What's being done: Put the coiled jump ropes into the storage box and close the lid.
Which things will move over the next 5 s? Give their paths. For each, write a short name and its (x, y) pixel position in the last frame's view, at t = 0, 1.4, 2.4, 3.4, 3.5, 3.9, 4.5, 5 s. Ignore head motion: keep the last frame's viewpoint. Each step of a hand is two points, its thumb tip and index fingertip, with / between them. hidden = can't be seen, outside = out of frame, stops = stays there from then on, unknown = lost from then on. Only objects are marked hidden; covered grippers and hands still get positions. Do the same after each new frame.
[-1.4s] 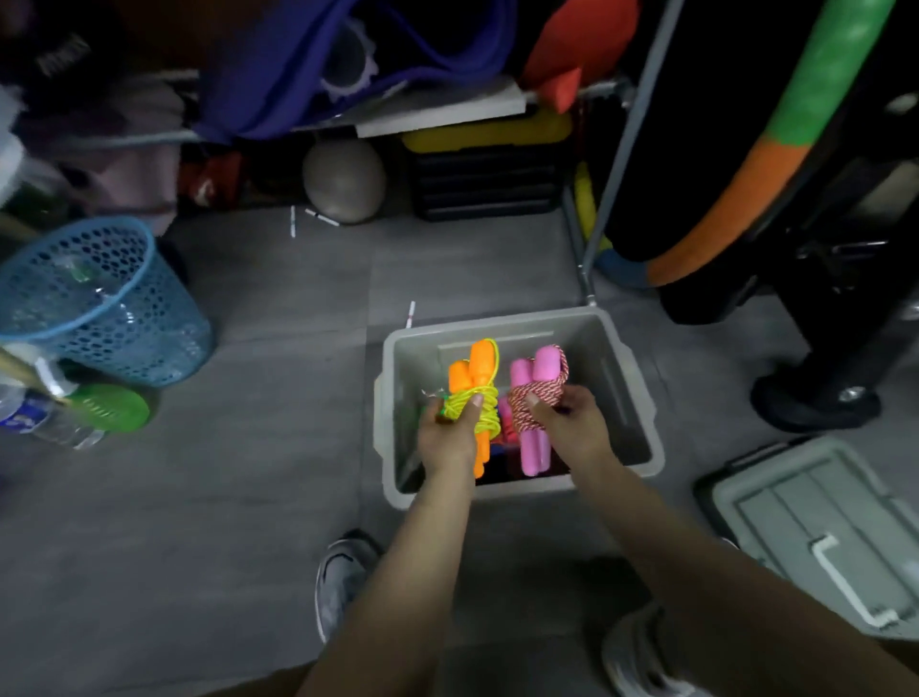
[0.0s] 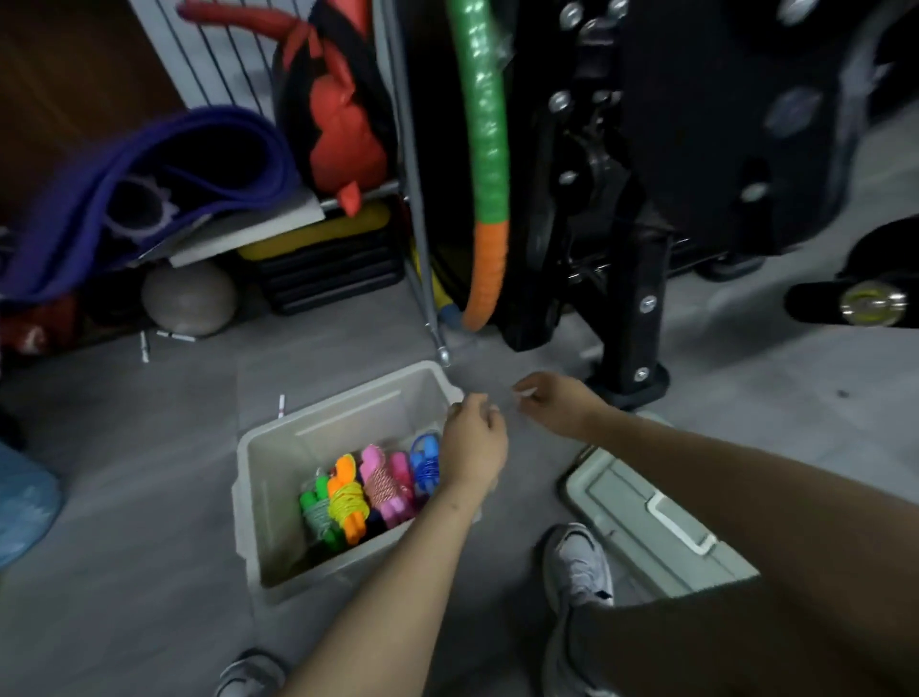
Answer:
gray-green box lid with white handle: (672, 514) (686, 516) (404, 445) (360, 462) stops
white storage box latch: hidden (496, 427) hidden hidden hidden hidden hidden (471, 395)
left hand: (490, 411)/(488, 399) (622, 479)/(598, 436) (356, 483)/(310, 453) (349, 514)/(305, 488) (353, 520)/(307, 494) (391, 469)/(364, 437) (417, 444)/(400, 413) (417, 444)/(400, 413)
right hand: (519, 398)/(515, 390) (731, 587)/(772, 583) (485, 460)/(509, 398) (438, 466)/(442, 407) (441, 474)/(440, 415) (440, 474)/(443, 415) (465, 407)/(463, 433) (454, 422)/(479, 414)

